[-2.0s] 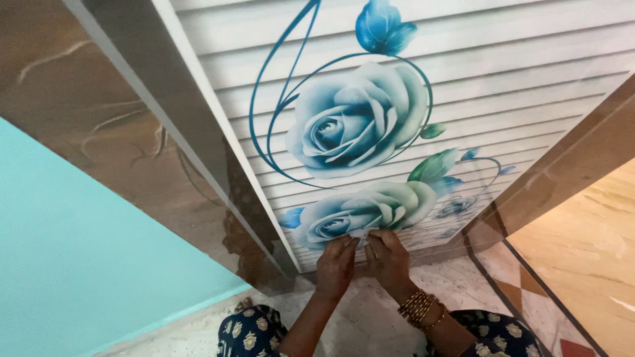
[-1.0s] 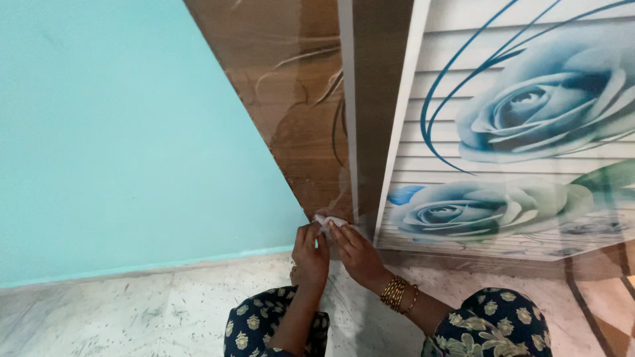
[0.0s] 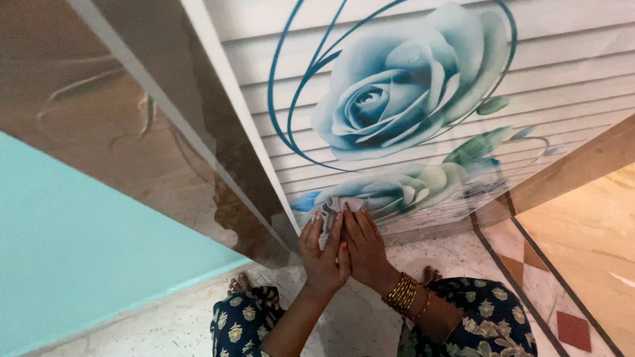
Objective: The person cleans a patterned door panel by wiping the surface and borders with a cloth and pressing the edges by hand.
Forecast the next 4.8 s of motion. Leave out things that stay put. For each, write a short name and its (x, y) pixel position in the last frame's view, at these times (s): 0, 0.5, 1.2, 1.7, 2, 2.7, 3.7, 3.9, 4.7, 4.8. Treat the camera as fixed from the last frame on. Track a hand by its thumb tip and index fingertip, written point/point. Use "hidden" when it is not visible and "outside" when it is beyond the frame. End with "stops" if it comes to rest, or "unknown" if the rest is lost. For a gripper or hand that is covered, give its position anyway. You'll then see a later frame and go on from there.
small light grey cloth: (335, 208) (337, 226) (312, 244) (300, 217) (301, 210) (284, 235) (328, 216) (365, 219) (382, 217) (376, 214)
left hand: (343, 241)/(338, 217) (339, 254)/(334, 233) (319, 263)/(310, 242) (305, 253)/(297, 228) (304, 243)/(292, 220) (289, 258)/(280, 239) (334, 245)/(325, 220) (365, 245)/(359, 223) (376, 242)/(378, 218) (369, 242)/(370, 216)
right hand: (338, 242)/(339, 218) (340, 254)/(339, 231) (317, 275)/(315, 247) (309, 252)/(303, 227) (305, 244)/(301, 218) (296, 267)/(288, 246) (334, 250)/(330, 226) (364, 255)/(363, 229) (367, 255)/(376, 225) (361, 252)/(367, 219)

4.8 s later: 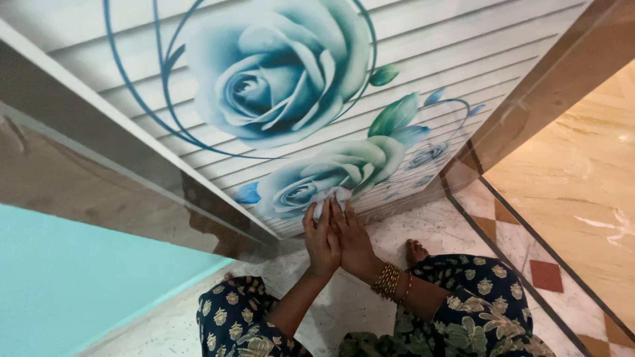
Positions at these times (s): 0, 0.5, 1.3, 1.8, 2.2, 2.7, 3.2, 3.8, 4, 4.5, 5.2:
small light grey cloth: (332, 198) (263, 227) (260, 250) (289, 227) (329, 196) (287, 204) (225, 237) (226, 243) (251, 231) (339, 201) (329, 190)
left hand: (328, 226)/(325, 202) (273, 253)/(257, 230) (275, 264)/(264, 254) (304, 245)/(288, 231) (349, 228)/(328, 202) (312, 240)/(283, 216) (260, 253)/(222, 249) (267, 254)/(235, 254) (291, 246)/(258, 242) (367, 226)/(338, 201) (345, 227)/(324, 197)
right hand: (325, 238)/(325, 206) (279, 270)/(267, 246) (271, 271)/(257, 255) (301, 261)/(287, 237) (329, 233)/(329, 200) (291, 246)/(283, 221) (249, 272)/(231, 252) (250, 264)/(226, 249) (275, 255)/(255, 237) (341, 233)/(336, 208) (320, 225)/(324, 197)

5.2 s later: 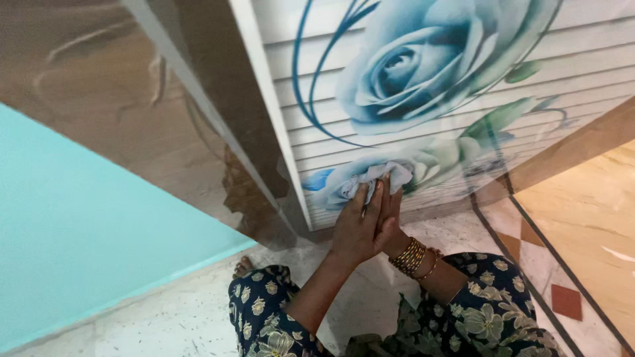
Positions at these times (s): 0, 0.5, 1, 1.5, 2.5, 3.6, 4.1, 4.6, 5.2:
small light grey cloth: (377, 178) (289, 204) (272, 217) (312, 206) (316, 190) (278, 215) (278, 205) (280, 204) (314, 210)
left hand: (391, 219)/(377, 185) (316, 229)/(281, 209) (312, 226)/(264, 226) (352, 221)/(307, 214) (329, 223)/(313, 198) (291, 242)/(278, 218) (292, 234)/(281, 210) (304, 232)/(286, 206) (334, 237)/(321, 214)
right hand: (357, 213)/(368, 185) (301, 234)/(297, 209) (294, 245)/(283, 225) (327, 239)/(318, 214) (327, 221)/(322, 197) (295, 244)/(285, 219) (297, 239)/(289, 213) (305, 236)/(292, 210) (333, 243)/(326, 219)

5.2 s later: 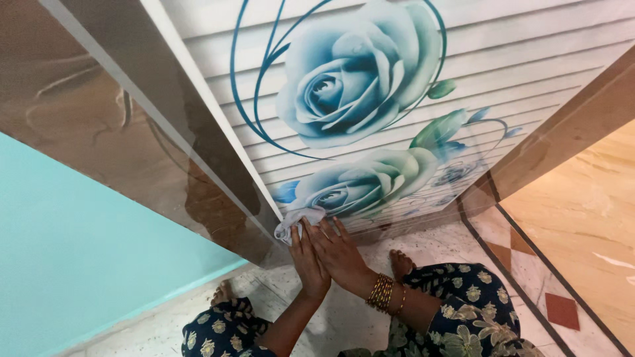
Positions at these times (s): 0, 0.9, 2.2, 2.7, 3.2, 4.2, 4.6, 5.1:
small light grey cloth: (298, 222) (346, 205) (479, 158) (421, 188) (409, 174) (468, 186) (433, 188) (481, 163)
left hand: (318, 246)/(304, 225) (357, 233)/(349, 211) (370, 233)/(369, 208) (368, 230)/(369, 205) (372, 231)/(371, 205) (367, 234)/(367, 207) (369, 236)/(370, 208) (346, 242)/(343, 216)
right hand: (317, 252)/(310, 230) (356, 238)/(355, 210) (445, 179)/(478, 160) (401, 200)/(411, 193) (394, 190)/(415, 167) (456, 188)/(454, 190) (412, 195)/(433, 181) (463, 172)/(499, 159)

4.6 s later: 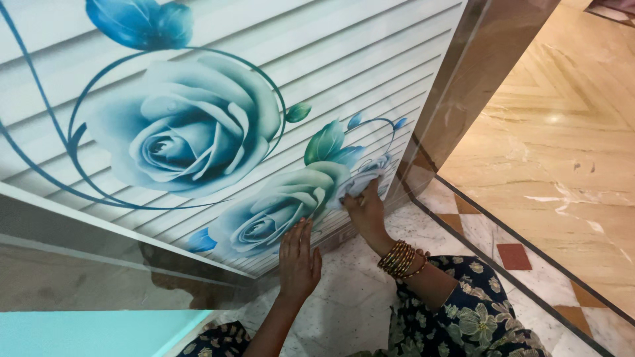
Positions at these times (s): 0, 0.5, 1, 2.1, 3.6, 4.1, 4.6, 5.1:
small light grey cloth: (363, 182) (394, 149) (310, 195) (416, 147) (392, 156) (329, 200) (311, 219) (311, 225)
left hand: (316, 248)/(308, 221) (296, 262)/(284, 238) (286, 269)/(271, 247) (307, 256)/(296, 231) (314, 251)/(308, 225) (313, 253)/(301, 227) (316, 249)/(292, 220) (304, 243)/(300, 232)
right hand: (347, 195)/(362, 176) (381, 161)/(408, 140) (301, 223)/(301, 191) (405, 159)/(418, 157) (376, 176)/(405, 144) (330, 229)/(313, 199) (316, 251)/(300, 225) (325, 250)/(313, 235)

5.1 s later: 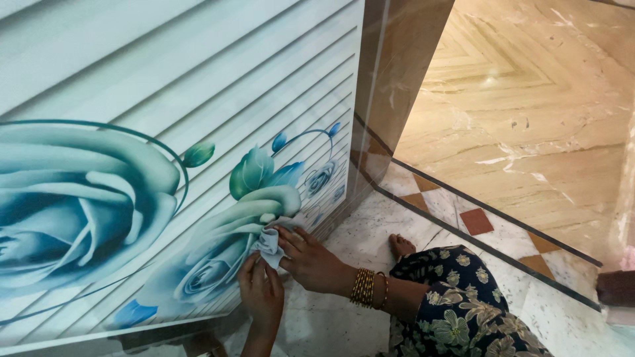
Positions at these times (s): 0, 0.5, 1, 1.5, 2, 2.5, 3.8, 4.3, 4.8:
small light grey cloth: (272, 245) (288, 233) (283, 210) (288, 228) (290, 213) (344, 149) (352, 161) (289, 221) (355, 112)
left hand: (269, 265)/(263, 255) (297, 268)/(284, 247) (286, 263)/(263, 245) (293, 265)/(274, 233) (296, 253)/(272, 230) (291, 255)/(264, 233) (278, 263)/(257, 243) stops
right hand: (291, 269)/(275, 256) (293, 274)/(277, 250) (288, 248)/(280, 226) (291, 269)/(284, 245) (292, 250)/(286, 218) (320, 190)/(337, 150) (339, 192)/(346, 163) (292, 246)/(291, 223) (342, 149)/(350, 119)

